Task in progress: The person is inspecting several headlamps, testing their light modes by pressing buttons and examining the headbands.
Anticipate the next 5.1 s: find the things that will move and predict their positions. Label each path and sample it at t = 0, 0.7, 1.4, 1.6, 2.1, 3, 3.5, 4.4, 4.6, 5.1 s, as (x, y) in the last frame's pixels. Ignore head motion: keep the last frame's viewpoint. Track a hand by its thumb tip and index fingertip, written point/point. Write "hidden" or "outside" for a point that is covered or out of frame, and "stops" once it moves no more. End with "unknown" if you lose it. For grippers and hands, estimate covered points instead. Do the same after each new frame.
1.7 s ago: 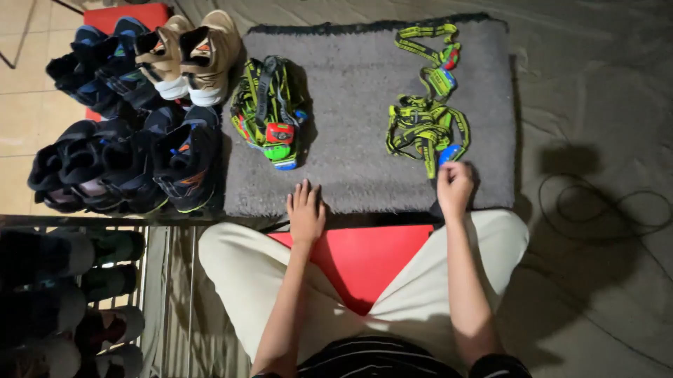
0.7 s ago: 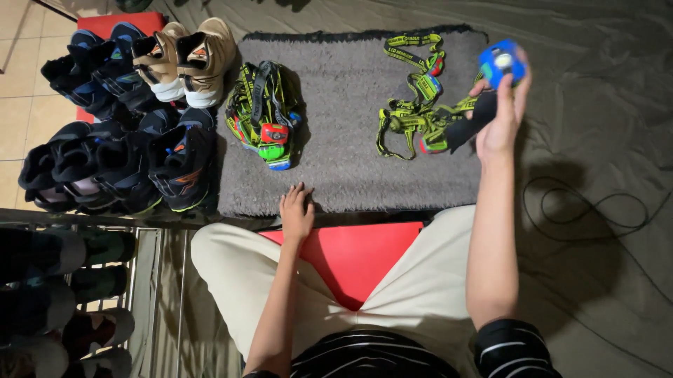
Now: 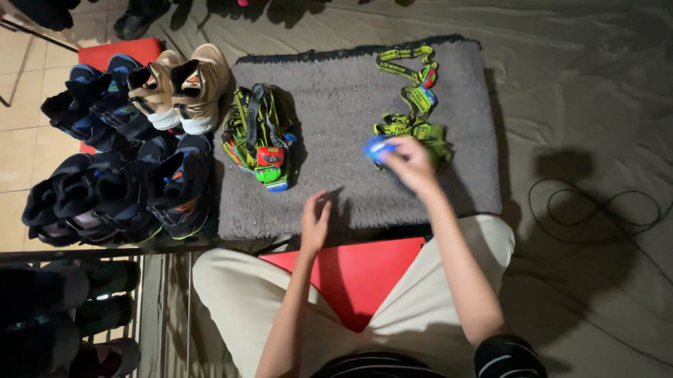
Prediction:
blue headlamp with yellow-green strap: (380, 149) (303, 198) (302, 216) (300, 221) (280, 228) (305, 200) (315, 192) (264, 211) (262, 217) (268, 219)
black cloth: (403, 181) (459, 197) (411, 201) (416, 201) (424, 190) (435, 175) (407, 193) (268, 219) (260, 225) (278, 206)
red headlamp with yellow-green strap: (429, 142) (405, 165) (398, 189) (396, 188) (392, 176) (431, 127) (418, 149) stops
left hand: (329, 203)/(327, 191) (302, 185)/(294, 172) (302, 205)/(295, 185) (304, 213)/(298, 190) (282, 220)/(269, 202) (308, 196)/(293, 197) (314, 187)/(304, 186) (261, 220)/(257, 200) (248, 220)/(249, 197) (256, 223)/(254, 209)
right hand: (380, 154)/(385, 141) (412, 170)/(415, 153) (359, 206)/(362, 204) (357, 203)/(352, 181) (391, 175)/(400, 172) (431, 134)/(442, 127) (416, 177)/(422, 161) (284, 236)/(262, 215) (283, 249)/(257, 228) (277, 236)/(265, 228)

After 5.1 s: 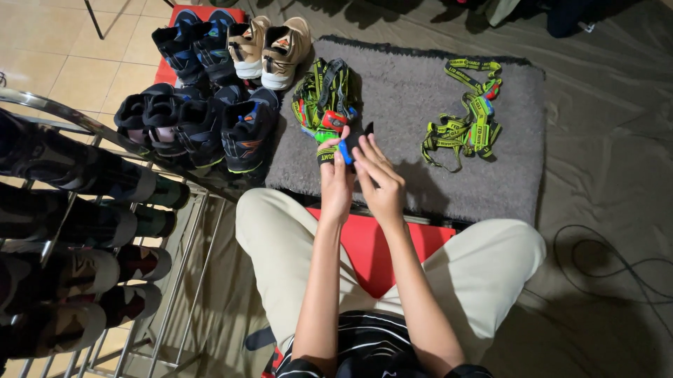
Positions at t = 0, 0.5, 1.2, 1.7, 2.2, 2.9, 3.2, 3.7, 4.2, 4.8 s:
blue headlamp with yellow-green strap: (345, 152) (364, 156) (367, 156) (381, 158) (370, 144) (354, 133) (360, 134) (364, 155) (365, 155) (357, 138)
black cloth: (367, 134) (375, 140) (382, 139) (390, 137) (392, 147) (367, 143) (370, 140) (373, 136) (366, 141) (396, 157)
left hand: (336, 151)/(337, 140) (354, 156)/(357, 137) (355, 153)/(358, 144) (366, 156)/(369, 146) (354, 153)/(353, 142) (351, 154)/(345, 149) (353, 154)/(348, 148) (356, 157)/(354, 149) (354, 157)/(353, 148) (343, 153)/(338, 145)
right hand: (356, 162)/(351, 150) (380, 154)/(378, 140) (386, 155)/(382, 140) (397, 149)/(393, 138) (397, 146)/(398, 134) (374, 158)/(365, 138) (379, 157)/(366, 139) (378, 151)/(354, 142) (386, 148)/(355, 141) (406, 156)/(393, 144)

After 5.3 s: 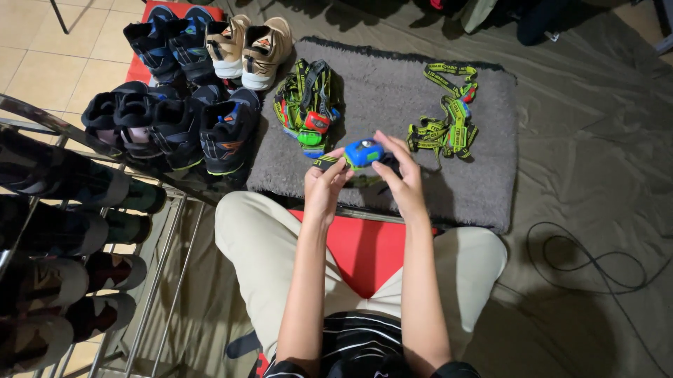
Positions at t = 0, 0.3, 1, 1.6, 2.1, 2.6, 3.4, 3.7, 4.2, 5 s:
blue headlamp with yellow-green strap: (364, 153) (362, 149) (363, 156) (348, 156) (352, 168) (345, 161) (356, 160) (353, 163) (347, 156) (335, 148)
black cloth: (388, 168) (384, 170) (378, 186) (381, 194) (373, 149) (353, 160) (355, 168) (357, 154) (354, 155) (366, 185)
left hand: (345, 159)/(344, 152) (356, 155)/(351, 147) (349, 163)/(348, 159) (333, 160)/(331, 157) (342, 158)/(340, 151) (335, 159)/(333, 154) (343, 155)/(348, 156) (350, 161)/(347, 154) (336, 161)/(333, 152) (317, 154)/(322, 145)
right hand: (371, 163)/(376, 132) (363, 163)/(373, 140) (378, 159)/(372, 145) (376, 165)/(382, 165) (372, 149)/(372, 136) (352, 193)/(339, 184) (358, 196)/(348, 179) (356, 181)/(349, 164) (358, 173)/(354, 154) (385, 169)/(372, 163)

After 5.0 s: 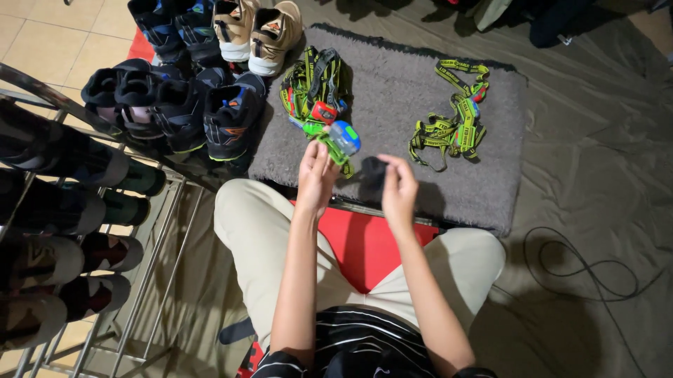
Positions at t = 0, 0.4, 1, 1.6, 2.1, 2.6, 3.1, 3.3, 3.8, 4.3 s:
blue headlamp with yellow-green strap: (343, 139) (360, 144) (359, 157) (356, 159) (355, 158) (365, 157) (355, 152) (362, 155) stops
black cloth: (372, 178) (382, 162) (378, 174) (373, 176) (373, 175) (382, 183) (401, 172) (396, 150) (347, 157) (348, 156)
left hand: (324, 144)/(330, 134) (344, 153)/(340, 136) (351, 150)/(346, 136) (348, 154)/(342, 141) (346, 154)/(343, 133) (338, 159)/(347, 131) (329, 146)/(336, 130) (335, 146)/(344, 132) stops
right hand: (393, 164)/(380, 156) (356, 158)/(367, 139) (356, 166)/(364, 146) (355, 163)/(359, 148) (351, 163)/(358, 146) (389, 148)/(383, 156) (413, 163)/(415, 149) (407, 150)/(410, 138) (359, 175)/(342, 171) (356, 172)/(347, 167)

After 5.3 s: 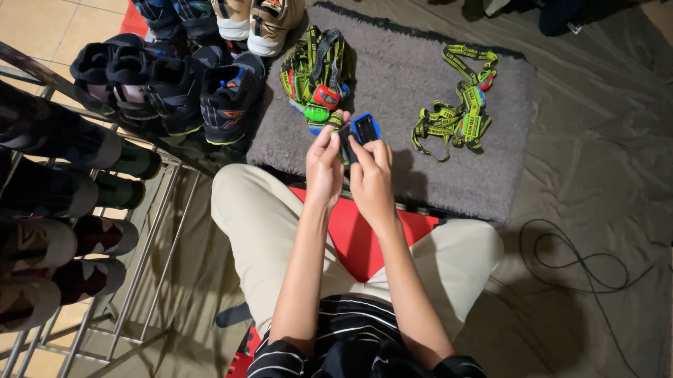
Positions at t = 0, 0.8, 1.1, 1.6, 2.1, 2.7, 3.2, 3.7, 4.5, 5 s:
blue headlamp with yellow-green strap: (359, 133) (361, 135) (364, 140) (368, 142) (368, 146) (365, 144) (351, 141) stops
black cloth: (347, 146) (364, 176) (406, 164) (386, 174) (382, 157) (399, 156) (404, 169) (398, 169) (392, 167) (389, 169)
left hand: (338, 131)/(340, 113) (337, 131)/(340, 112) (335, 129)/(342, 111) (338, 128)/(361, 112) (349, 132)/(368, 118) (336, 127)/(361, 116) (319, 128)/(344, 114) (326, 131)/(350, 119) stops
right hand: (360, 161)/(350, 137) (356, 167)/(353, 158) (418, 154)/(410, 149) (394, 147)/(397, 141) (377, 152)/(372, 137) (390, 147)/(386, 138) (391, 158)/(384, 156) (388, 156)/(379, 155) (382, 159)/(379, 157) (386, 158)/(380, 161)

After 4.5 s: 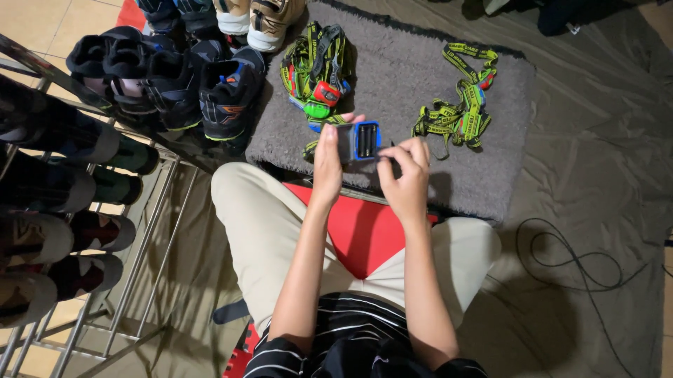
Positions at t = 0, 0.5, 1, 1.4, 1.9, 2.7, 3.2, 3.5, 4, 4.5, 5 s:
black cloth: (394, 165) (391, 167) (393, 167) (384, 166) (394, 151) (382, 169) (391, 163) (392, 155) (392, 156) (386, 158) (379, 155)
left hand: (330, 127)/(354, 115) (329, 128)/(351, 113) (329, 129)/(352, 115) (326, 129)/(348, 114) (344, 128)/(364, 115) (314, 127)/(340, 108) (340, 128)/(350, 115) (347, 129)/(341, 115) (357, 132)/(352, 120) (354, 131)/(349, 123) (352, 134)/(343, 115)
right hand: (384, 156)/(381, 155) (388, 155)/(381, 158) (387, 154)/(377, 155) (373, 155)/(363, 149) (386, 136)/(378, 122) (395, 128)/(380, 126) (383, 138)/(389, 123) (360, 158)/(377, 124) (362, 151)/(376, 123) (360, 154)/(372, 122) (378, 137)/(382, 136)

